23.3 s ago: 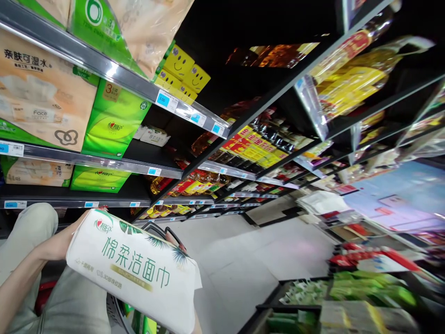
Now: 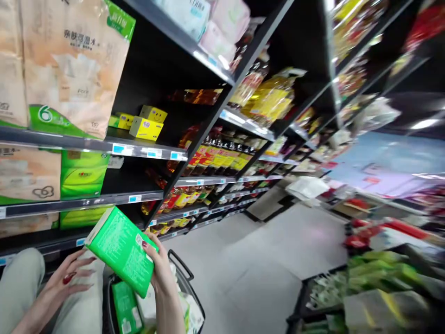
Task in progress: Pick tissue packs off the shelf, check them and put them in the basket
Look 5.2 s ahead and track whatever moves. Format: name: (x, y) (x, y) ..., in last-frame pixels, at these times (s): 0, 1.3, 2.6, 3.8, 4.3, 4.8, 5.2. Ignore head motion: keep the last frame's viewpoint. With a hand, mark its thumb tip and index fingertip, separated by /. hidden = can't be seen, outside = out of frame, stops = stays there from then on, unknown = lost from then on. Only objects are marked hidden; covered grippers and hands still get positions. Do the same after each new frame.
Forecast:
green and yellow tissue pack: (123, 250) (101, 279) (88, 287) (82, 277) (87, 289) (92, 291) (171, 302)
left hand: (62, 274)/(79, 255) (74, 268)/(77, 251) (65, 281)/(72, 262) unknown
right hand: (142, 241)/(142, 236) (119, 291)/(120, 275) (103, 301)/(103, 286) (89, 321)/(116, 261) (90, 329)/(124, 267) outside/(127, 271) (176, 311)/(180, 313)

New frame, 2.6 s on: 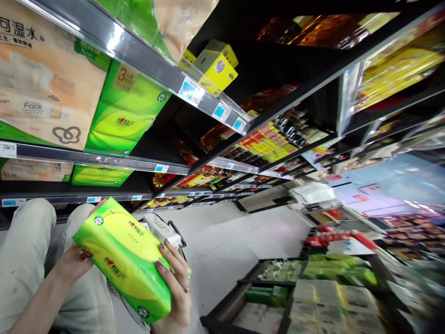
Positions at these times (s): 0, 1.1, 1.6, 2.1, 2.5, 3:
green and yellow tissue pack: (125, 258) (119, 247) (123, 260) (124, 259) (190, 270) (131, 285)
right hand: (144, 277)/(153, 266) (141, 308)/(163, 236) (139, 313)/(167, 242) (149, 331)/(163, 243) (200, 281)/(196, 279) (144, 293)/(145, 291)

